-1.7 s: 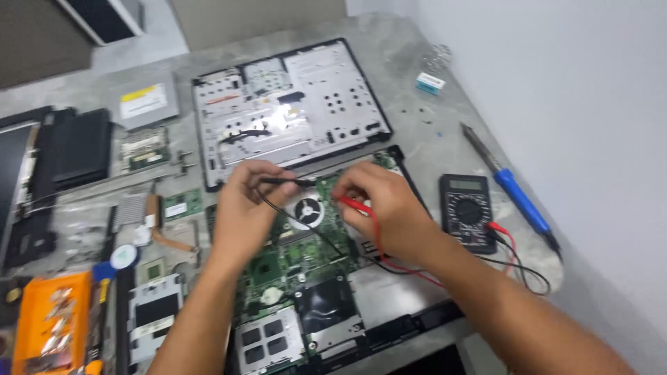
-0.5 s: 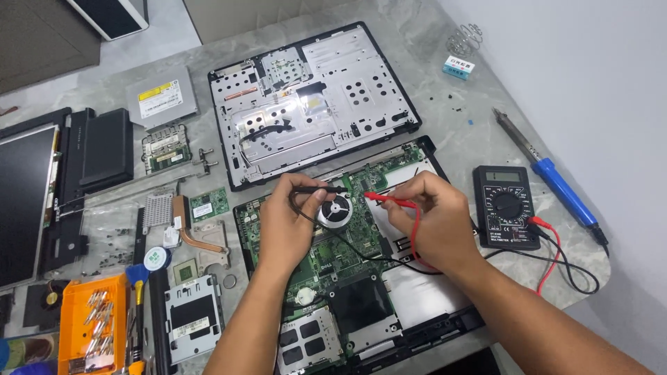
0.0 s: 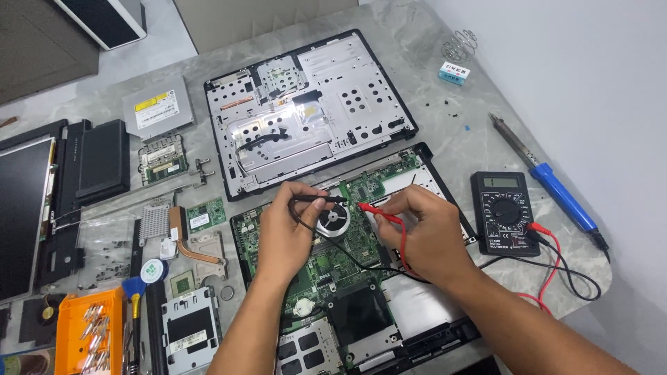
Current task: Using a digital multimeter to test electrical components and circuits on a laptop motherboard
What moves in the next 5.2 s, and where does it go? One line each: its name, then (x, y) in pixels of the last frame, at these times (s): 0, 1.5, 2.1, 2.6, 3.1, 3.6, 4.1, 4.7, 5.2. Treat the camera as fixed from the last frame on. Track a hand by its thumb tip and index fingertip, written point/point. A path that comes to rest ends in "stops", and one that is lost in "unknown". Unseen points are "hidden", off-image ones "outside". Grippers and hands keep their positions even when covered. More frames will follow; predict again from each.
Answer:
black multimeter probe: (317, 198) (318, 198) (320, 198) (322, 197) (320, 197) (321, 196) (327, 191) stops
left hand: (321, 201)/(316, 194) (321, 200)/(318, 196) (322, 202)/(319, 198) (321, 202)/(319, 196) (320, 201)/(317, 195) (323, 198)/(320, 194) (329, 197)/(327, 189) (333, 192)/(325, 177) (331, 191)/(327, 174)

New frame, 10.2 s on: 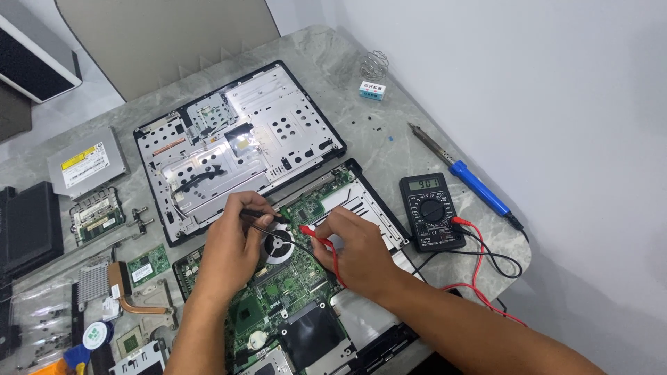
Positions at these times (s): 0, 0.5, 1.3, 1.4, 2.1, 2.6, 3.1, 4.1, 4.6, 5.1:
black multimeter probe: (265, 216) (264, 215) (265, 216) (265, 215) (273, 214) (274, 216) stops
red multimeter probe: (316, 235) (315, 236) (316, 235) (321, 231) (343, 217) (335, 222) stops
left hand: (268, 216)/(264, 204) (266, 216)/(264, 203) (267, 217)/(263, 203) (266, 217)/(262, 202) (279, 217)/(273, 197) (279, 219)/(275, 198) (280, 221)/(278, 201) stops
right hand: (317, 241)/(318, 236) (316, 242)/(316, 235) (317, 240)/(319, 236) (319, 236)/(322, 231) (333, 223)/(338, 219) (326, 228)/(330, 224) (323, 223)/(331, 218) stops

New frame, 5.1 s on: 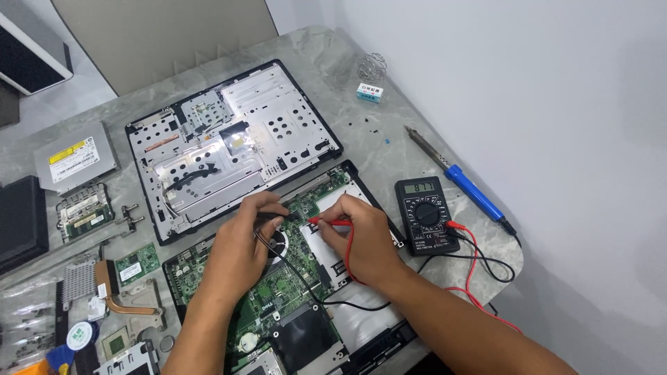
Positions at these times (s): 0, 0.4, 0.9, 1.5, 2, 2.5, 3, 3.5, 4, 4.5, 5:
black multimeter probe: (275, 216) (275, 216) (274, 216) (275, 216) (275, 216) (275, 216) (275, 216) (275, 216) (275, 216) (262, 210) (260, 209)
red multimeter probe: (330, 222) (330, 222) (330, 222) (330, 222) (330, 222) (330, 223) (329, 222) (329, 222) (330, 221) (348, 205) (327, 187)
left hand: (278, 221)/(277, 199) (279, 221)/(277, 199) (278, 221)/(276, 198) (279, 220)/(278, 197) (280, 221)/(278, 199) (279, 220)/(278, 199) (279, 221)/(278, 200) (280, 220)/(278, 199) (279, 221)/(278, 200) (270, 216)/(262, 195) (265, 214)/(247, 189)
right hand: (320, 224)/(325, 222) (321, 224)/(324, 222) (320, 224)/(323, 223) (321, 223)/(323, 223) (320, 224)/(323, 222) (321, 223)/(323, 223) (322, 223)/(324, 223) (323, 224)/(324, 223) (322, 223)/(325, 222) (334, 207)/(346, 200) (317, 189)/(324, 172)

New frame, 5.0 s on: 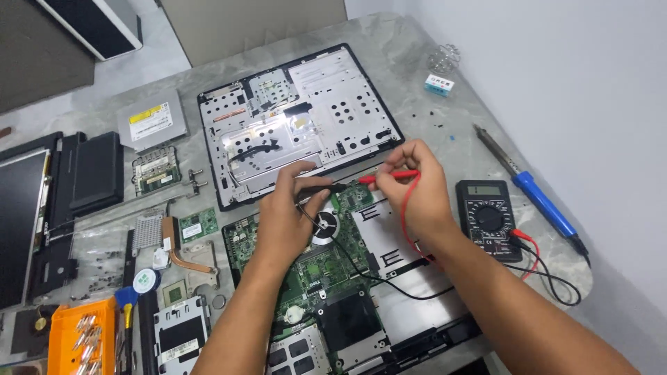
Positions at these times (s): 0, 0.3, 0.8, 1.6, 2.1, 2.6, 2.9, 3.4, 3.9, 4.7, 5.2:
red multimeter probe: (389, 176) (389, 188) stops
right hand: (378, 177)/(388, 161) (379, 188)/(391, 184) (373, 193)/(383, 191) (372, 193)/(383, 190) (373, 189)/(383, 188) (375, 189)/(384, 189) (372, 190)/(382, 191) (373, 190)/(384, 190) (375, 190)/(386, 191) stops

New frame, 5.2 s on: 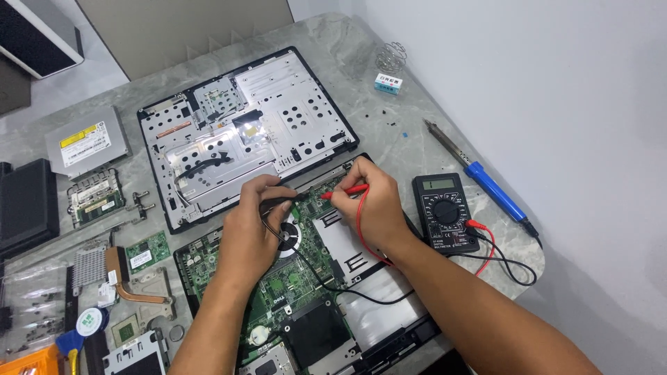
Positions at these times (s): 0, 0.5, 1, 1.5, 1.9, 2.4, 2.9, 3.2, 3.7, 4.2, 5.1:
red multimeter probe: (344, 192) (345, 191) (345, 192) (345, 191) (343, 193) (335, 202) (328, 207) (349, 182) (345, 211) stops
left hand: (286, 206)/(277, 182) (287, 207)/(277, 181) (288, 206)/(278, 181) (287, 206)/(277, 180) (287, 206)/(276, 179) (290, 208)/(276, 174) (301, 212)/(288, 202) (297, 208)/(287, 200) stops
right hand: (338, 194)/(346, 195) (339, 195)/(346, 196) (339, 195)/(346, 194) (340, 195)/(347, 194) (336, 194)/(344, 194) (328, 202)/(331, 196) (315, 209)/(323, 202) (341, 193)/(345, 176) (334, 213)/(344, 212) stops

